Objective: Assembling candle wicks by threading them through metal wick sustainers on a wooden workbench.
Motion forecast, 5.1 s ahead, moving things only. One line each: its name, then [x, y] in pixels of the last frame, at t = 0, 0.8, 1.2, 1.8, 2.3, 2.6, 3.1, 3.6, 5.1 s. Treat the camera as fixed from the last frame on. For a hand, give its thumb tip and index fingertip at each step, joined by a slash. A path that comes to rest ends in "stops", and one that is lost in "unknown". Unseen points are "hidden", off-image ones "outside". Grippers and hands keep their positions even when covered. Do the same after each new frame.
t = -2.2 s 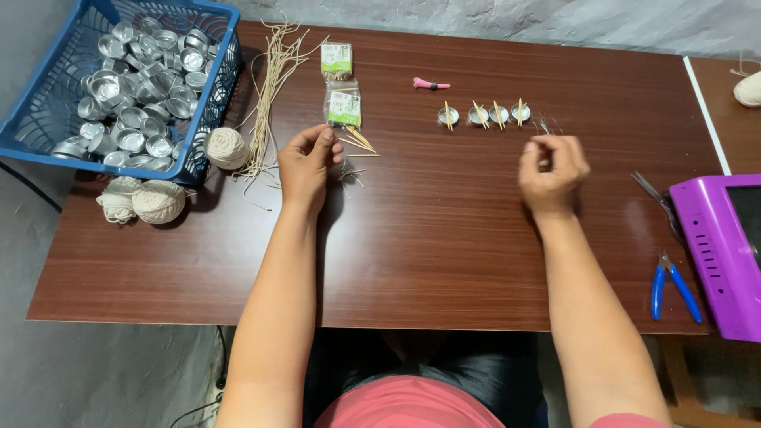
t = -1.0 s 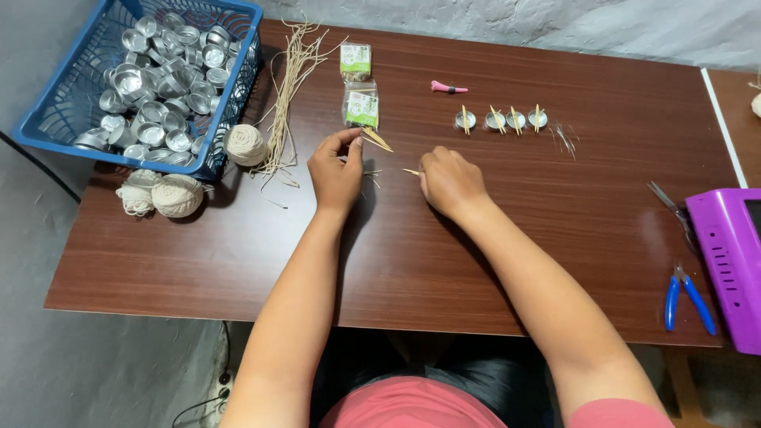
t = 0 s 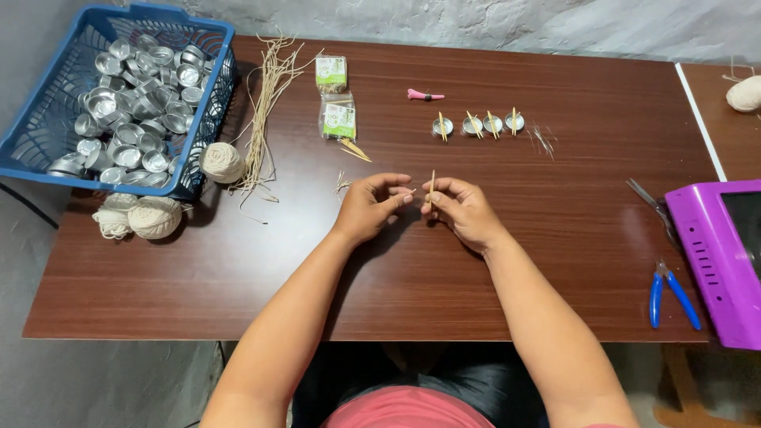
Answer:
pair of wooden toothpicks: [432, 188] [419, 201] [418, 198] stops
left hand: [410, 201]/[410, 179] [418, 202]/[418, 192] [415, 192]/[416, 188] [414, 192]/[413, 188] [411, 200]/[407, 185] [415, 203]/[414, 193] [417, 203]/[416, 196] [416, 201]/[417, 194] [410, 190]/[411, 186]
right hand: [431, 195]/[425, 186] [420, 200]/[420, 192] [420, 199]/[419, 191] [420, 205]/[418, 193] [423, 204]/[419, 195] [421, 207]/[417, 198] [421, 197]/[416, 194] stops

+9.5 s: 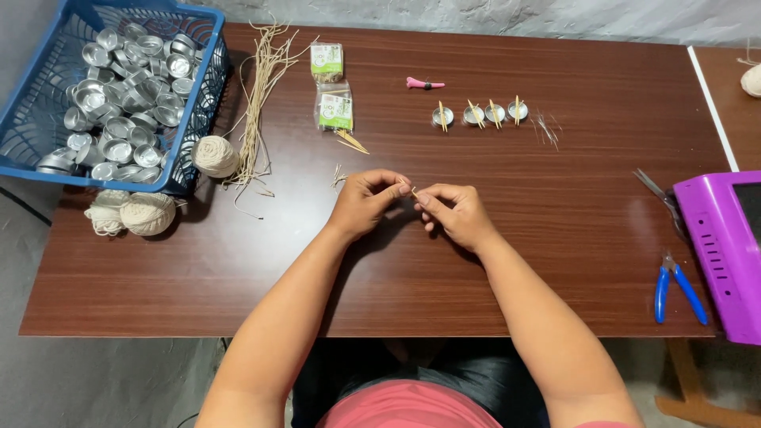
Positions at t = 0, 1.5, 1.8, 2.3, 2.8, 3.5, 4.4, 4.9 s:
pair of wooden toothpicks: [415, 194] [418, 174] [416, 178] [414, 179] [422, 187] [421, 189] [424, 191] [425, 194]
short candle wick: [413, 189] [421, 172] [418, 173] [420, 177] [423, 187] [422, 189] [425, 193] hidden
left hand: [410, 186]/[408, 181] [418, 181]/[419, 176] [415, 181]/[416, 178] [414, 178]/[420, 178] [423, 189]/[429, 193] [421, 193]/[422, 188] [422, 193]/[426, 185] [424, 197]/[427, 191]
right hand: [420, 198]/[412, 200] [425, 179]/[420, 180] [420, 183]/[413, 188] [420, 187]/[418, 188] [428, 182]/[424, 185] [427, 184]/[424, 185] [429, 186]/[423, 176] [427, 191]/[420, 186]

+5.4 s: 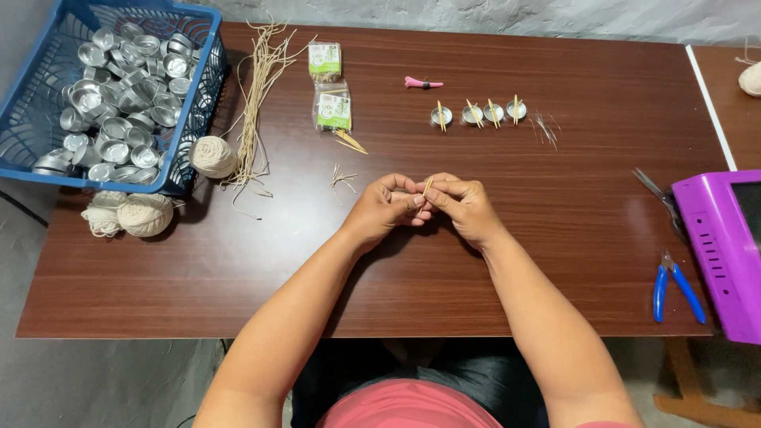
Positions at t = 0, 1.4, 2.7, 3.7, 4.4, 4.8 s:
left hand: [423, 197]/[416, 189] [428, 199]/[422, 194] [427, 201]/[430, 206] [423, 196]/[426, 199] stops
right hand: [427, 189]/[423, 200] [430, 187]/[425, 194] [425, 189]/[422, 197] [572, 148]/[568, 142] [503, 337]/[525, 306] [511, 340]/[510, 336]

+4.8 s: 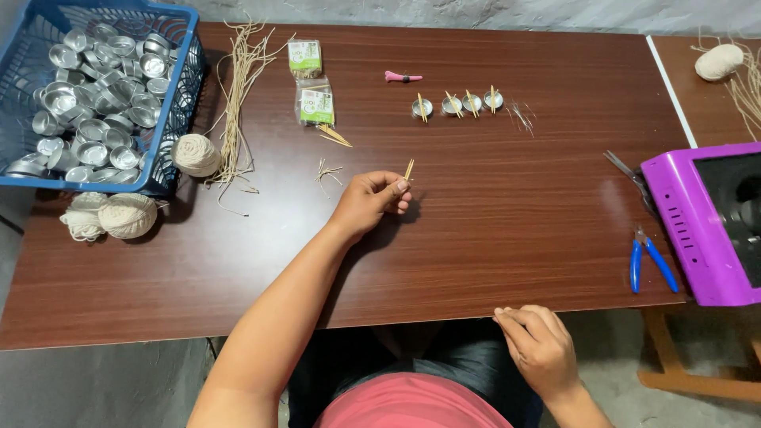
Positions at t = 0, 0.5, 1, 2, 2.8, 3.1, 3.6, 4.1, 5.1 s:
pair of wooden toothpicks: [407, 177] [409, 178] [411, 187] [414, 196] [409, 180] [411, 183] [416, 194] [434, 217] [410, 188]
thin metal wire: [499, 314] [492, 312] hidden hidden [412, 187] [415, 187] hidden hidden [411, 191]
left hand: [405, 183]/[408, 190] [407, 185]/[410, 191] [409, 194]/[413, 195] [412, 200]/[410, 194] [404, 185]/[408, 174] [403, 188]/[409, 179] [403, 200]/[415, 193] [417, 218]/[430, 215] [403, 189]/[408, 181]
right hand: [499, 318]/[498, 314] [495, 308]/[494, 311] [420, 180]/[413, 172] [413, 191]/[408, 190] [415, 190]/[413, 183] [418, 186]/[415, 184] [421, 187]/[418, 191] [435, 209]/[434, 215] [417, 182]/[417, 181]

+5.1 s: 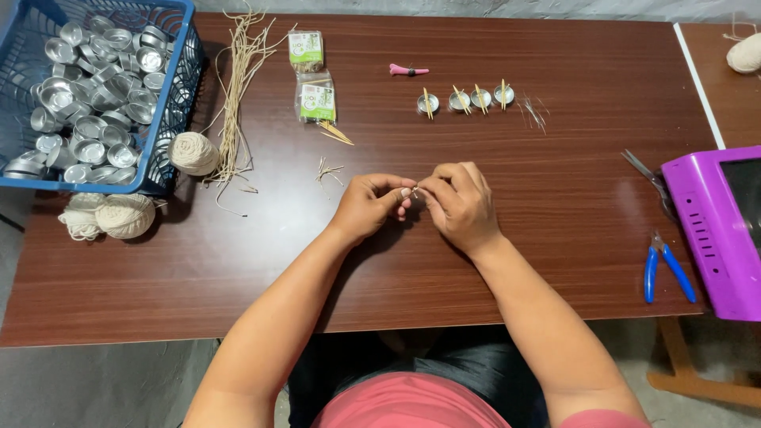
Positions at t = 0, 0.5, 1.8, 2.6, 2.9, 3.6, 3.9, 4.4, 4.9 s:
pair of wooden toothpicks: [415, 190] [424, 199] [425, 195] [430, 194] [427, 189] [420, 190] [419, 189] [420, 192] [421, 197]
left hand: [408, 190]/[414, 182] [413, 202]/[421, 195] [415, 200]/[423, 192] [410, 198]/[423, 198] [409, 195]/[423, 194] [412, 192]/[418, 183] [412, 193]/[416, 189] [413, 194]/[417, 195] [416, 199]/[418, 202]
right hand: [422, 186]/[422, 184] [424, 192]/[423, 191] [428, 195]/[426, 191] [433, 196]/[430, 200] [429, 200]/[424, 193] [421, 196]/[420, 190] stops

